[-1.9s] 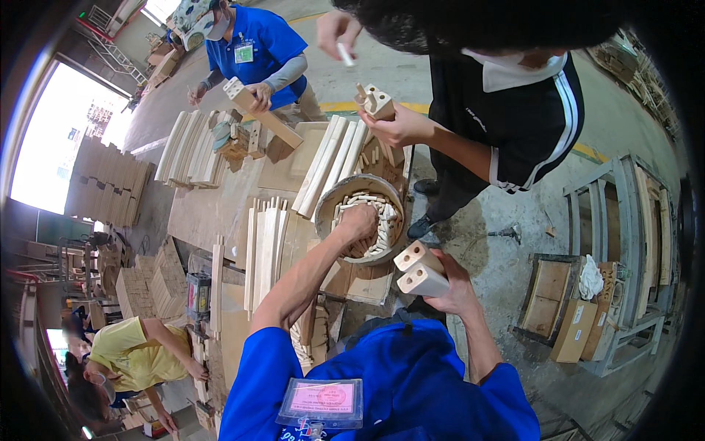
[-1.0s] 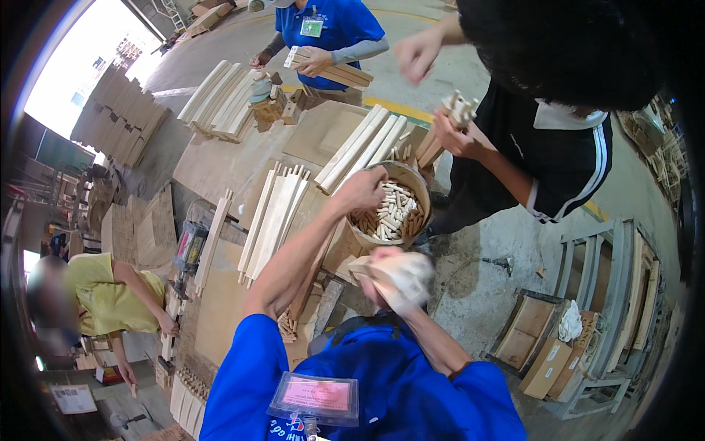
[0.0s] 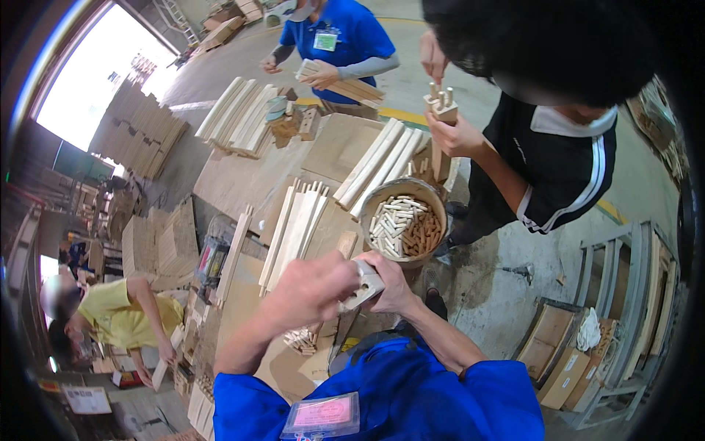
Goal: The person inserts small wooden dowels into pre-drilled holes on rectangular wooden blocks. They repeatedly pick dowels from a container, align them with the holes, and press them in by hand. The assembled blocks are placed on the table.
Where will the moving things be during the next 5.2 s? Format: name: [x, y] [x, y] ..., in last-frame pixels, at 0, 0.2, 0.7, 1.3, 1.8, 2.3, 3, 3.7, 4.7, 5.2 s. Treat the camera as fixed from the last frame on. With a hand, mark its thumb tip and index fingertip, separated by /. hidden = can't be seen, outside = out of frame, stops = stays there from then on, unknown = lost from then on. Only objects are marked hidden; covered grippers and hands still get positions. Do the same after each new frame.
pair of drilled wooden blocks: [362, 287] [371, 288] [366, 297] [375, 274] [360, 271] [357, 274] [367, 277] [355, 271] [372, 296] [352, 256]
small wooden dowel: [353, 261] [353, 271] [352, 293] [370, 262] [349, 250] [340, 257] [358, 258] [345, 251] hidden hidden
small wooden dowel: hidden hidden hidden [326, 222] [336, 257] [339, 258] [345, 266] [335, 257] hidden hidden
small wooden dowel: hidden hidden hidden hidden hidden hidden hidden [329, 272] [361, 310] [337, 251]
left hand: [342, 281]/[347, 267] [350, 288]/[365, 272] [395, 233]/[403, 222] [340, 227]/[343, 230] [346, 261]/[344, 251] [337, 254]/[339, 249] [390, 219]/[393, 216] [336, 275]/[334, 267] [397, 234]/[394, 227] [323, 269]/[315, 259]
right hand: [352, 293]/[358, 256] [360, 292]/[366, 253] [364, 307]/[372, 266] [364, 289]/[376, 250] [352, 286]/[362, 246] [352, 290]/[359, 247] [360, 291]/[375, 249] [344, 283]/[363, 246] [363, 301]/[382, 265] [345, 270]/[364, 235]

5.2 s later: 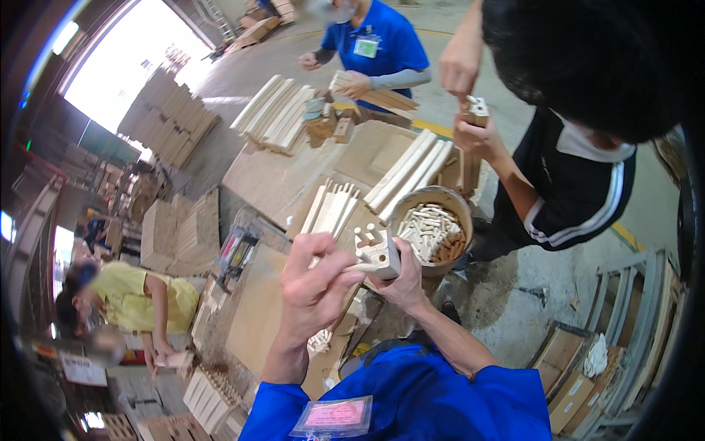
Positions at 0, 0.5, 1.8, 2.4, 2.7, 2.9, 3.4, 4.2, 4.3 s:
pair of drilled wooden blocks: [378, 257] [357, 262] [274, 297] [297, 307] [315, 281] [296, 257] [309, 243] [292, 244] [292, 244]
left hand: [354, 263]/[347, 253] [345, 269]/[339, 256] [215, 292]/[208, 272] [251, 355]/[248, 347] [306, 368]/[297, 364] [309, 367]/[298, 362] [313, 317]/[296, 307] [362, 208]/[352, 192] [369, 205]/[360, 188]
right hand: [370, 271]/[392, 238] [357, 278]/[369, 245] [310, 298]/[299, 283] [328, 302]/[306, 295] [336, 276]/[316, 273] [319, 261]/[299, 253] [314, 248]/[326, 224] [336, 289]/[343, 277] [343, 292]/[351, 279]

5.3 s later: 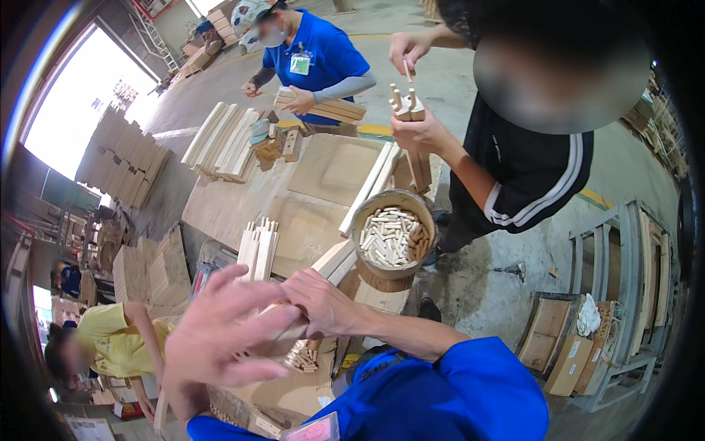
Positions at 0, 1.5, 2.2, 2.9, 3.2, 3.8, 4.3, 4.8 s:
pair of drilled wooden blocks: [314, 284] [365, 286] [360, 305] [371, 286] [374, 279] [365, 308] [365, 298] [358, 281]
small wooden dowel: hidden [352, 257] [359, 295] [364, 281] [368, 267] [357, 295] [360, 286] [342, 266]
small wooden dowel: hidden hidden hidden hidden [351, 265] [368, 295] [373, 288] [352, 267]
left hand: [281, 343]/[290, 293] [355, 274]/[352, 270] [374, 238]/[370, 238] [378, 227]/[376, 222] [352, 264]/[353, 261] [362, 275]/[364, 263] [382, 236]/[382, 234] [337, 284]/[335, 281]
right hand: [297, 325]/[278, 295] [357, 304]/[359, 265] [364, 321]/[371, 282] [364, 311]/[373, 270] [367, 302]/[375, 262] [369, 315]/[377, 275] [371, 315]/[379, 273] [352, 296]/[363, 262]

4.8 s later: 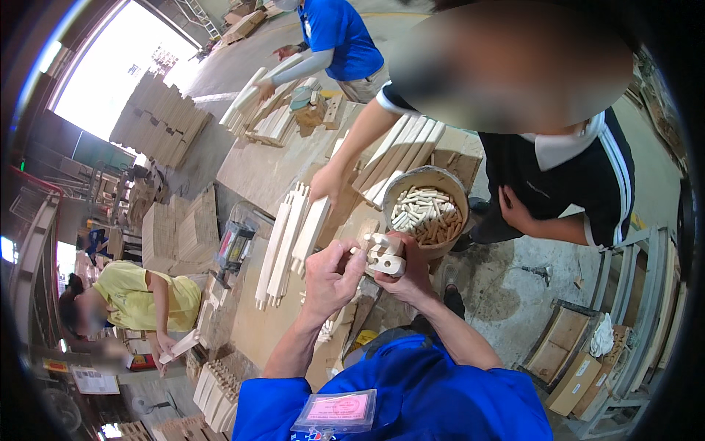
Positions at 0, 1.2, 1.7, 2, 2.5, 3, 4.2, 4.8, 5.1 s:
pair of drilled wooden blocks: [386, 256] [402, 268] [423, 271] [421, 255] [384, 246] [383, 251] [372, 282] [393, 286] [387, 279]
small wooden dowel: [370, 237] [387, 252] [413, 258] [411, 237] hidden hidden hidden hidden hidden
small wooden dowel: [380, 239] [398, 257] [425, 262] [423, 242] hidden hidden hidden hidden hidden
small wooden dowel: [358, 252] [390, 269] [407, 274] [405, 251] hidden hidden hidden hidden hidden
small wooden dowel: hidden hidden hidden [391, 192] [366, 258] hidden hidden hidden hidden
left hand: [361, 253]/[360, 250] [386, 254]/[387, 250] [427, 235]/[427, 227] [402, 197]/[397, 185] [374, 256]/[366, 250] [360, 245]/[359, 241] [389, 276]/[383, 254] [424, 214]/[424, 205] [388, 207]/[393, 196]
right hand: [376, 269]/[392, 235] [387, 280]/[411, 244] [401, 282]/[427, 249] [402, 266]/[429, 235] [364, 260]/[393, 230] [361, 257]/[383, 226] [367, 309]/[389, 240] [373, 304]/[387, 263] [368, 295]/[383, 258]

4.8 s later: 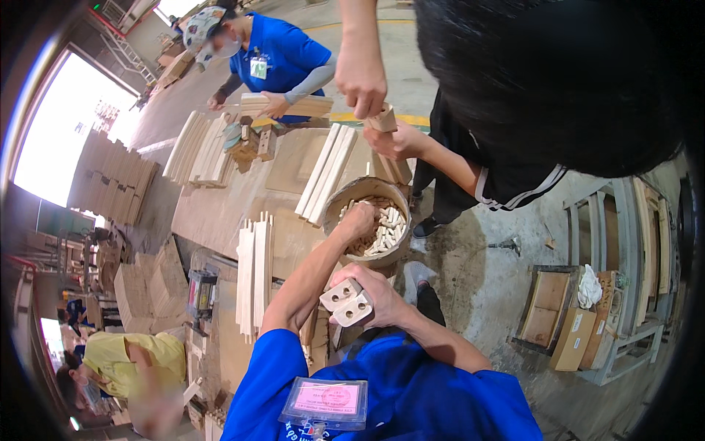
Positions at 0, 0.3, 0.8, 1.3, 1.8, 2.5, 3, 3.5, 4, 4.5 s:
pair of drilled wooden blocks: [347, 302] [342, 296] [324, 301] [342, 306] [366, 298] [314, 292] [329, 293] [348, 316] [316, 275] [315, 287]
small wooden dowel: hidden [330, 219] [295, 301] [324, 304] [347, 291] hidden hidden hidden hidden hidden
small wooden dowel: hidden hidden hidden hidden hidden [289, 282] [315, 298] [337, 312] hidden hidden
left hand: [373, 224]/[372, 216] [328, 228]/[331, 217] [288, 315]/[288, 304] [315, 282]/[320, 267] [372, 213]/[369, 211] [286, 289]/[280, 288] [317, 294]/[313, 282] [373, 223]/[370, 217] [286, 289]/[286, 276] [280, 318]/[287, 300]
right hand: [333, 322]/[336, 282] [328, 314]/[333, 277] [320, 318]/[311, 284] [335, 316]/[329, 285] [346, 308]/[351, 277] [309, 308]/[304, 275] [322, 306]/[319, 272] [338, 325]/[337, 293] [312, 296]/[311, 257] [301, 303]/[296, 272]

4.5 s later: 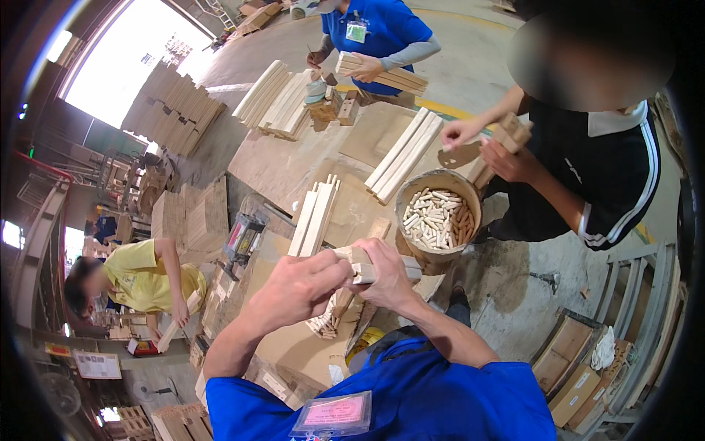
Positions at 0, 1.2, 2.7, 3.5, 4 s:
pair of drilled wooden blocks: [369, 267] [406, 301] [368, 244] [218, 299] [307, 201]
left hand: [329, 291]/[344, 275] [420, 218]/[424, 217] [341, 254]/[338, 242] [251, 278]/[220, 243] [322, 214]/[301, 207]
right hand: [349, 279]/[355, 246] [382, 318]/[391, 284] [354, 263]/[367, 228] [339, 267]/[323, 265] [417, 286]/[421, 276]

